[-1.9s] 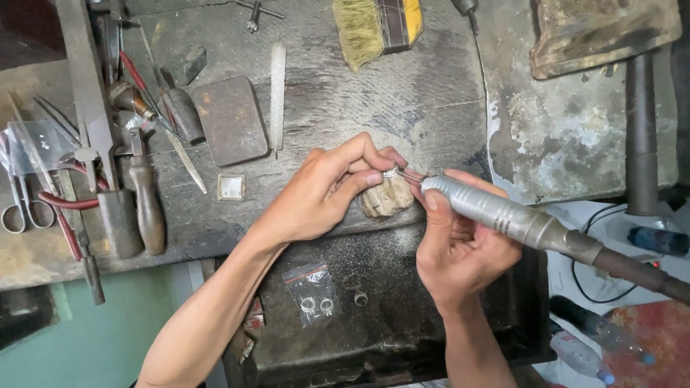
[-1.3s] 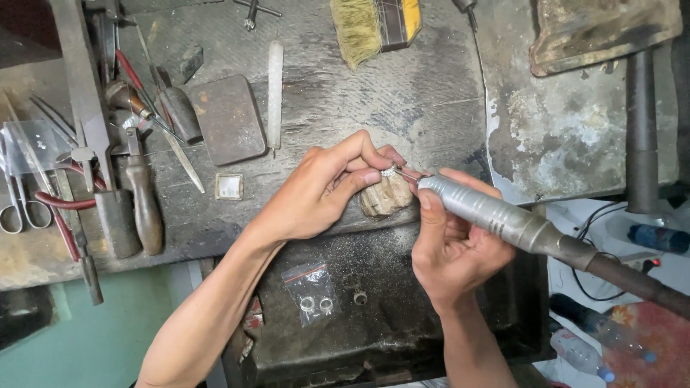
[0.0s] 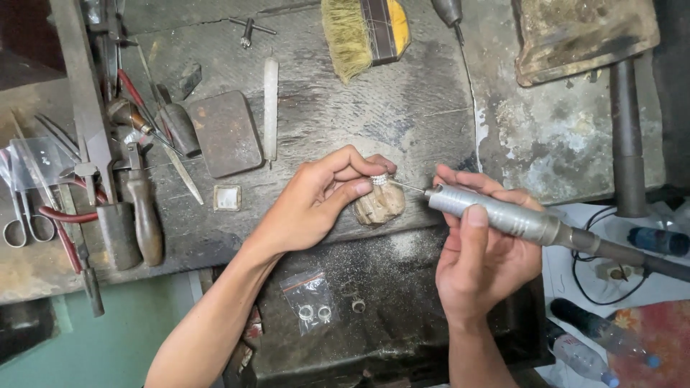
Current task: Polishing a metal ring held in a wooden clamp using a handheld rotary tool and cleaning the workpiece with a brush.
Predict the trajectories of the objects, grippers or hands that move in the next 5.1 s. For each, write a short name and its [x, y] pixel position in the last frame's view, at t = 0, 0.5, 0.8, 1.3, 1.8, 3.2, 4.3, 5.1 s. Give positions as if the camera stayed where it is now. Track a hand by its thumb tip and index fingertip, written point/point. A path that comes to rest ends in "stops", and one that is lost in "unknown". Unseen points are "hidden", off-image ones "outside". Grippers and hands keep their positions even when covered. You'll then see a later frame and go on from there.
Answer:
wide silver ring: [379, 179] [379, 180] [379, 180] [379, 181] [380, 181] [380, 178] [349, 168] [346, 168]
silver rotary tool handpiece: [496, 214] [479, 219] [478, 215] [477, 217] [476, 216] [518, 215] [516, 216] [509, 220]
white wax candle: [271, 111] [271, 111] [271, 111] [271, 111] [271, 111] [271, 111] [271, 111] [268, 91]
left hand: [369, 184]/[378, 180] [371, 184]/[369, 185] [371, 185]/[365, 188] [369, 185]/[362, 189] [369, 184]/[360, 189] [367, 179]/[374, 182] [347, 179]/[350, 155] [294, 143]/[273, 116]
right hand: [472, 208]/[492, 197] [445, 209]/[478, 202] [438, 199]/[466, 191] [427, 198]/[456, 187] [428, 196]/[453, 186] [481, 200]/[506, 184] [480, 204]/[514, 187] [476, 210]/[508, 191]

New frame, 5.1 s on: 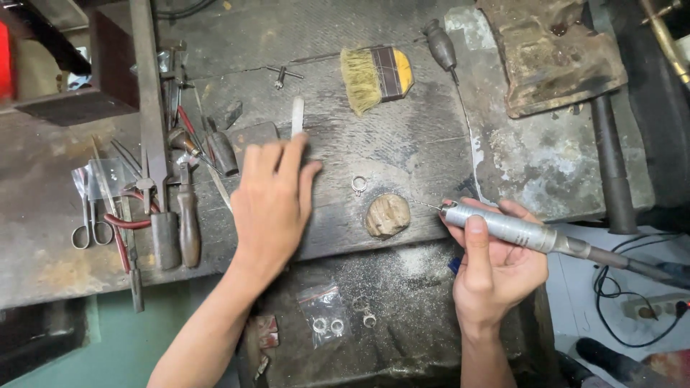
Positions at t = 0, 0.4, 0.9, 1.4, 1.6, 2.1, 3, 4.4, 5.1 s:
wide silver ring: [359, 183] [359, 183] [359, 183] [378, 190] [386, 193] [396, 193] stops
silver rotary tool handpiece: [500, 226] [487, 231] [469, 233] [495, 221] [493, 222] [486, 220] [476, 219] [481, 222] [468, 227]
white wax candle: [298, 121] [337, 156] [371, 222] [296, 153] stops
left hand: [317, 162]/[301, 140] [342, 173]/[342, 140] [381, 229]/[382, 197] [364, 192]/[375, 180] [384, 202]/[390, 172] [385, 196]/[392, 194] [385, 194]/[383, 199] [383, 194]/[387, 194] [384, 194]/[379, 199]
right hand: [470, 217]/[499, 203] [456, 225]/[482, 206] [439, 232]/[461, 210] [475, 218]/[491, 205] [469, 218]/[489, 204] [457, 211]/[480, 206] [436, 205]/[451, 196] [435, 208]/[446, 199] [418, 210]/[438, 196]

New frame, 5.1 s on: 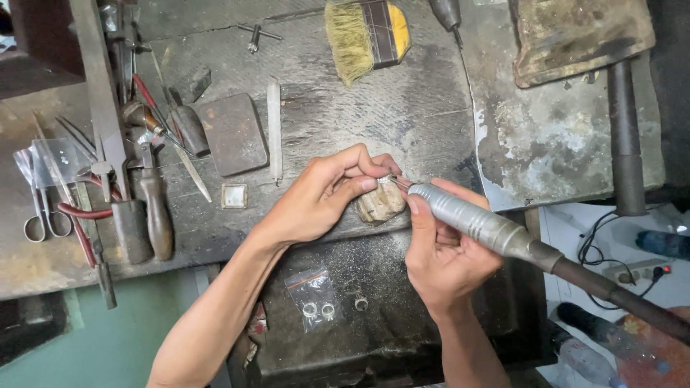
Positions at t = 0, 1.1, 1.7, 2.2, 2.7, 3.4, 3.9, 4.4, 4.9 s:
wide silver ring: [384, 179] [362, 161] [357, 164] [349, 236] [341, 273] [366, 298] [381, 312] [378, 307] [376, 304]
silver rotary tool handpiece: [470, 220] [512, 198] [518, 166] [509, 181] [509, 181] [509, 181] [498, 134] [522, 95] [522, 95]
yellow-handled paintbrush: [367, 38] [367, 38] [367, 38] [367, 38] [347, 91] [383, 277] [560, 113] [443, 150] [375, 117]
left hand: [374, 179]/[369, 185] [354, 165]/[367, 149] [345, 160]/[362, 151] [353, 246]/[352, 201] [343, 276]/[335, 232] [345, 281]/[353, 271] [383, 318]/[384, 310] [381, 314]/[381, 304] [379, 311]/[380, 301]
right hand: [412, 198]/[436, 182] [475, 186]/[456, 196] [497, 174]/[482, 172] [405, 82]/[429, 38] [363, 109]/[371, 82] [411, 287]/[413, 271] [565, 133]/[603, 118] [505, 151]/[448, 137] [423, 127]/[377, 121]

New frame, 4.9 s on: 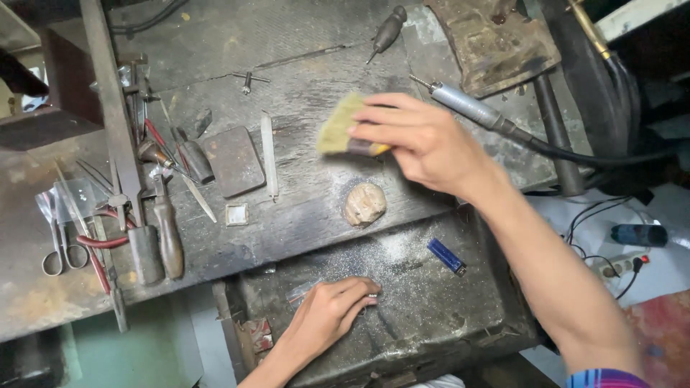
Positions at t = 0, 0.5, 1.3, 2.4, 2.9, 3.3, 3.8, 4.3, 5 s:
wide silver ring: [372, 295] [371, 295] [367, 290] [347, 282] [366, 302] [346, 284] [352, 297] stops
yellow-handled paintbrush: [353, 131] [412, 178] [405, 237] [498, 145] [425, 166] [413, 224] [376, 101] [316, 103] [310, 149]
left hand: [376, 300]/[375, 293] [372, 298]/[373, 292] [369, 295]/[369, 288] [357, 301]/[358, 284] [372, 311]/[360, 306] [347, 293]/[353, 274] [361, 301]/[359, 291] [364, 308]/[364, 297] [363, 305]/[362, 298]
right hand: [391, 135]/[354, 134] [458, 169]/[404, 176] [444, 254]/[411, 231] [516, 159]/[512, 133] [447, 176]/[427, 157] [459, 222]/[409, 213] [404, 115]/[385, 90] [355, 104]/[317, 92] [341, 162]/[337, 150]

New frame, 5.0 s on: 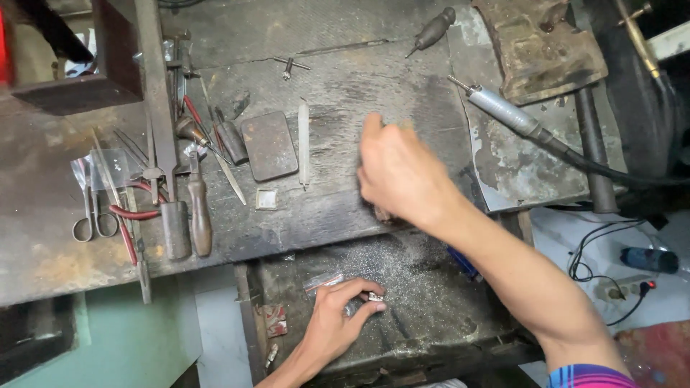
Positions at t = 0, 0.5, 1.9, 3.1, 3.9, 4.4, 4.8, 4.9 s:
wide silver ring: [375, 297] [371, 296] [346, 284] [354, 290] [343, 272] stops
yellow-handled paintbrush: [353, 141] [345, 175] [404, 262] [465, 197] [392, 181] [355, 173] [344, 211] [327, 181]
left hand: [385, 302]/[383, 295] [382, 303]/[377, 295] [357, 301]/[362, 283] [362, 303]/[358, 284] [351, 283]/[344, 265] [352, 279]/[346, 265] stops
right hand: [377, 158]/[374, 146] [374, 207]/[334, 179] [424, 283]/[425, 265] [498, 212]/[475, 195] [461, 152]/[461, 128] [349, 210]/[337, 162] [379, 241]/[323, 202] [365, 206]/[330, 177]

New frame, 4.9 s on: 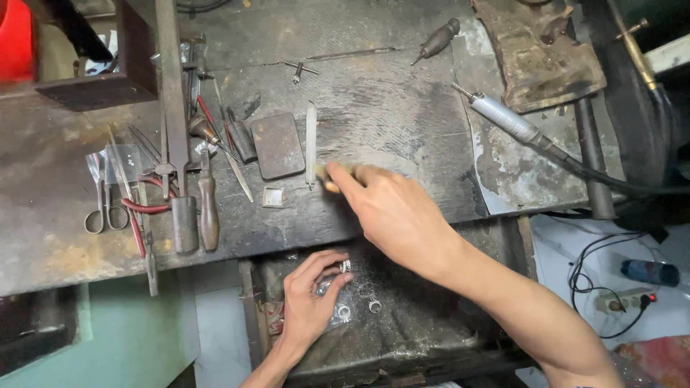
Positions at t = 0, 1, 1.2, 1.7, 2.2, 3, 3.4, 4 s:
wide silver ring: [345, 265] [365, 276] [382, 278] [393, 184] [400, 206] [406, 210] stops
yellow-handled paintbrush: [332, 177] [427, 271] [438, 252] [372, 68] stops
left hand: [351, 273]/[349, 259] [354, 269]/[374, 271] [384, 284]/[382, 277] [407, 196]/[391, 163] [410, 201]/[408, 197] [411, 205]/[413, 200] stops
right hand: [368, 203]/[336, 174] [421, 282]/[443, 275] [441, 264]/[446, 263] [428, 130]/[426, 129] [410, 215]/[415, 199] stops

